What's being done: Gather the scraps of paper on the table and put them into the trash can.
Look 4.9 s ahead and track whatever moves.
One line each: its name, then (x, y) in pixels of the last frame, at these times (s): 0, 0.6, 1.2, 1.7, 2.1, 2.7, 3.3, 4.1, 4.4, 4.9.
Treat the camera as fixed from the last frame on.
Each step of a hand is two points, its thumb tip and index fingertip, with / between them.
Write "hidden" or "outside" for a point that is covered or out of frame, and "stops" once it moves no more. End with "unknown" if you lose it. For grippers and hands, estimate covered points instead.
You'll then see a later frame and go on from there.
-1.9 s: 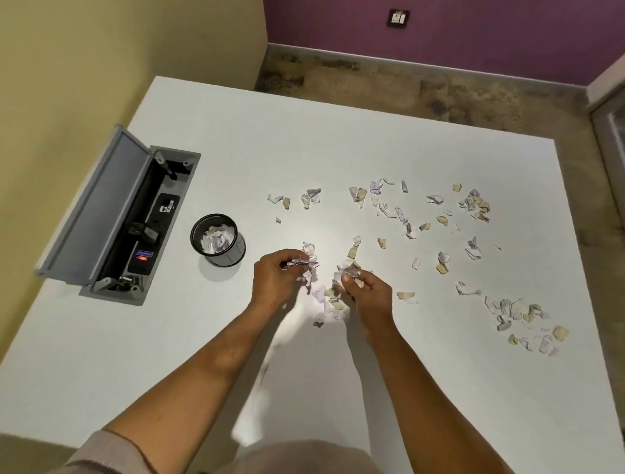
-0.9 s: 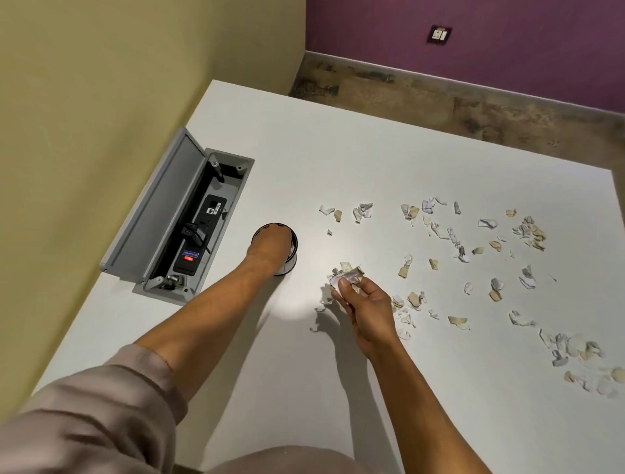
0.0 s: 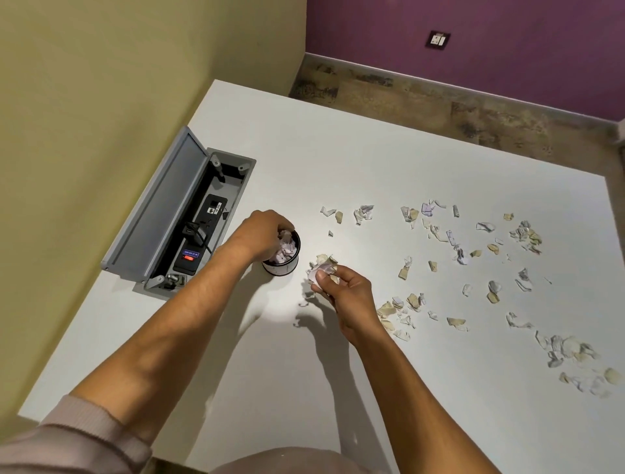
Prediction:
handful of paper scraps: (321, 270) (275, 245) (270, 248) (266, 251) (279, 247) stops
bunch of white and tan paper scraps: (400, 311) (400, 311) (400, 311) (400, 311) (400, 311) (400, 311) (417, 311) (415, 301) stops
left hand: (270, 236)/(290, 230) (259, 240)/(261, 233) (252, 248)/(264, 241) (253, 245)/(262, 240) (257, 236)/(258, 235) (359, 330)/(346, 294) (425, 333)/(388, 279) (416, 328)/(385, 280) stops
right hand: (317, 274)/(318, 272) (279, 247)/(281, 240) (269, 248)/(267, 250) (272, 248)/(266, 247) (300, 243)/(290, 234) (394, 339)/(418, 324) (427, 380)/(462, 370) (515, 375)/(555, 381) (580, 366)/outside (529, 322)/(551, 322)

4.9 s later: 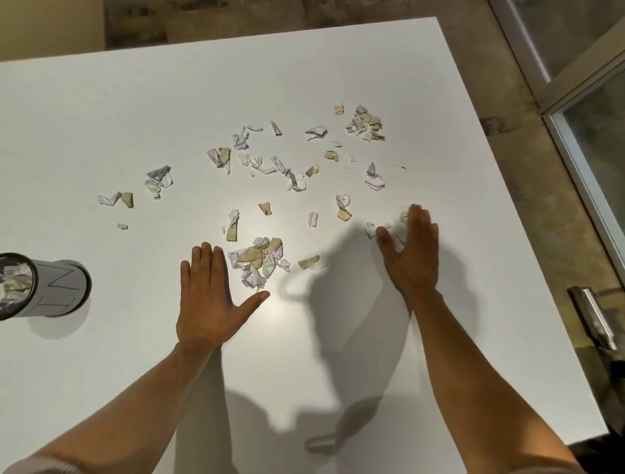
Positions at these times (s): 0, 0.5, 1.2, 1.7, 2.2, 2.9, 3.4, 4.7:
bunch of white and tan paper scraps: (259, 260) (259, 260) (266, 259) (273, 259) (285, 257) (277, 267) (273, 277) (136, 303)
handful of paper scraps: hidden hidden hidden hidden hidden hidden (258, 278) outside
left hand: (263, 290)/(213, 251) (264, 291)/(215, 252) (263, 290)/(214, 249) (267, 296)/(215, 239) (282, 256)/(271, 209) (260, 276)/(276, 263) (250, 273)/(261, 284) outside
right hand: (382, 226)/(411, 213) (329, 221)/(353, 199) (266, 220)/(280, 193) (307, 258)/(332, 223) (282, 290)/(317, 246) (284, 275)/(274, 245) (279, 279)/(282, 284) (102, 320)/(95, 315)

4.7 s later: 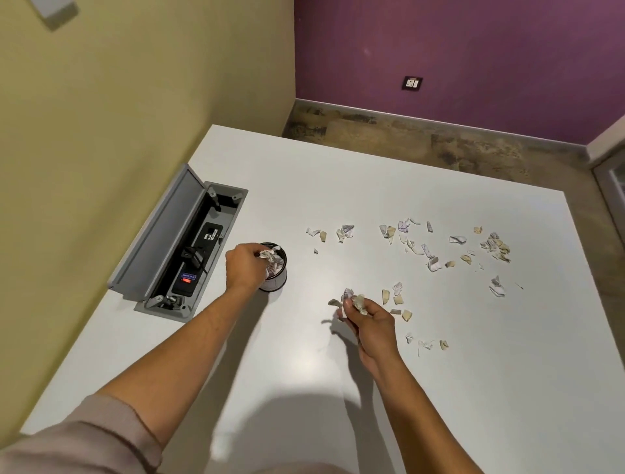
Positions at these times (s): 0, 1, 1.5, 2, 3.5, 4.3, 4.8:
bunch of white and tan paper scraps: (352, 303) (326, 306) (332, 309) (313, 294) (256, 264) stops
left hand: (257, 262)/(268, 251) (266, 260)/(274, 250) (267, 265)/(270, 262) (239, 261)/(245, 256) (265, 329)/(255, 304) stops
right hand: (344, 303)/(343, 299) (318, 305)/(316, 302) (324, 309)/(322, 310) (304, 293)/(302, 290) (265, 267)/(250, 256) (266, 264)/(263, 258) (256, 262)/(260, 256)

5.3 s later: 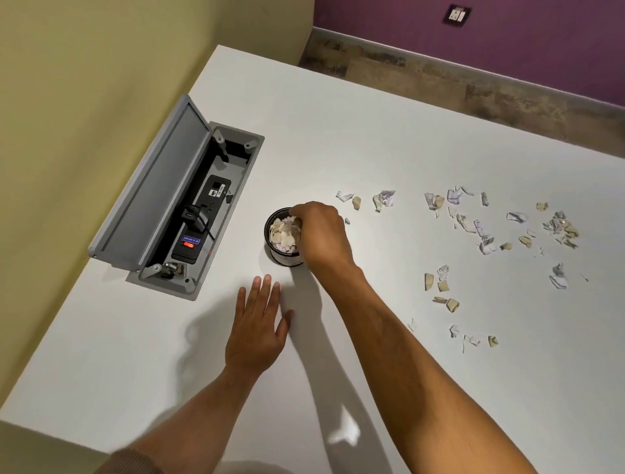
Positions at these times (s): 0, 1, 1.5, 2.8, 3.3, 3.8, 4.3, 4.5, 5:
bunch of white, lilac and tan paper scraps: (441, 288) (441, 288) (433, 271) (434, 264) (434, 264) (434, 264) (434, 264) (437, 261) (446, 254)
left hand: (287, 312)/(274, 284) (372, 311)/(357, 279) (368, 307)/(355, 278) (364, 304)/(355, 278) (378, 250)/(369, 234) (396, 207)/(382, 195) (442, 205)/(429, 185) (459, 228)/(457, 215) (444, 261)/(413, 238)
right hand: (306, 230)/(296, 231) (454, 334)/(492, 335) (422, 276)/(450, 261) (487, 308)/(507, 294) stops

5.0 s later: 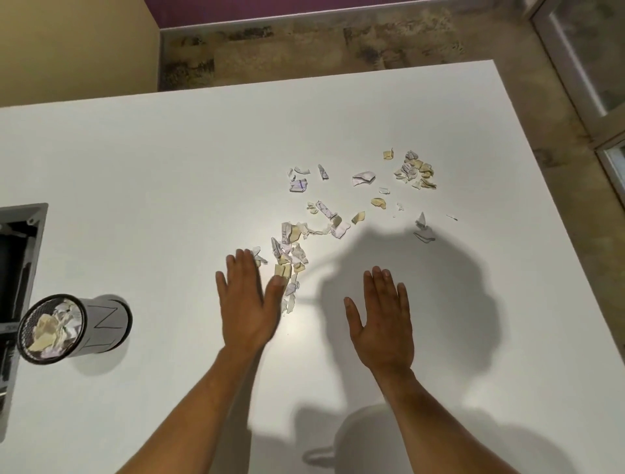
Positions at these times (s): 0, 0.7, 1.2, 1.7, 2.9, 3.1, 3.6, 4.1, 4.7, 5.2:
bunch of white, lilac and tan paper scraps: (287, 258) (290, 253) (290, 253) (290, 253) (290, 253) (290, 253) (290, 253) (290, 253) (309, 258) (306, 261)
left hand: (274, 274)/(247, 253) (300, 283)/(263, 257) (301, 282)/(264, 255) (301, 282)/(265, 256) (299, 281)/(265, 255) (299, 281)/(265, 255) (299, 281)/(266, 255) (299, 281)/(266, 255) (301, 283)/(267, 256) (305, 285)/(261, 253)
right hand: (352, 298)/(372, 274) (411, 244)/(435, 229) (434, 217)/(455, 205) (423, 181)/(433, 172) (352, 195)/(350, 178) (341, 222)/(334, 214) (298, 209)/(297, 186) (276, 207)/(279, 178) (341, 224)/(342, 205) (332, 252)/(338, 225)

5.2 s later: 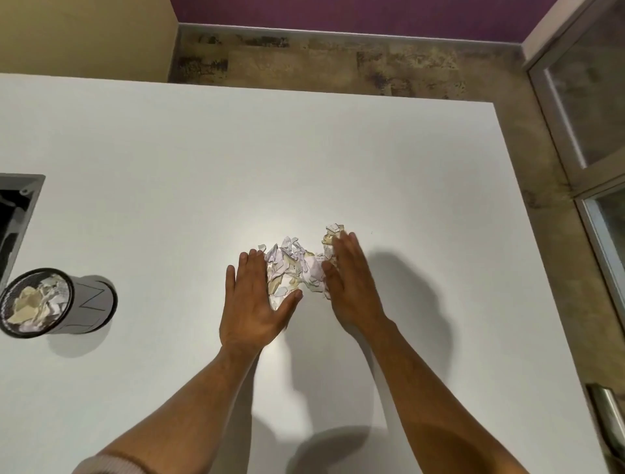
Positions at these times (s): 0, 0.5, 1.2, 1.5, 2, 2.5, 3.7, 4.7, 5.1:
bunch of white, lilac and tan paper scraps: (301, 266) (286, 267) (300, 275) (299, 295) (300, 308) (293, 314) (102, 336) (121, 358) (93, 350)
handful of paper scraps: hidden hidden hidden hidden (289, 307) (237, 310) hidden (63, 294) (35, 304)
left hand: (296, 290)/(257, 253) (297, 292)/(254, 250) (295, 311)/(298, 243) (289, 301)/(294, 283) (275, 306)/(279, 310) (237, 306)/(238, 301) (54, 295)/(69, 291) (34, 312)/(59, 299) (8, 302)/(23, 294)
right hand: (328, 260)/(336, 235) (317, 267)/(313, 257) (320, 270)/(322, 245) (315, 311)/(308, 275) (323, 309)/(318, 314) (287, 315)/(284, 311) (111, 343)/(96, 342) (125, 362)/(115, 352) (99, 350)/(88, 346)

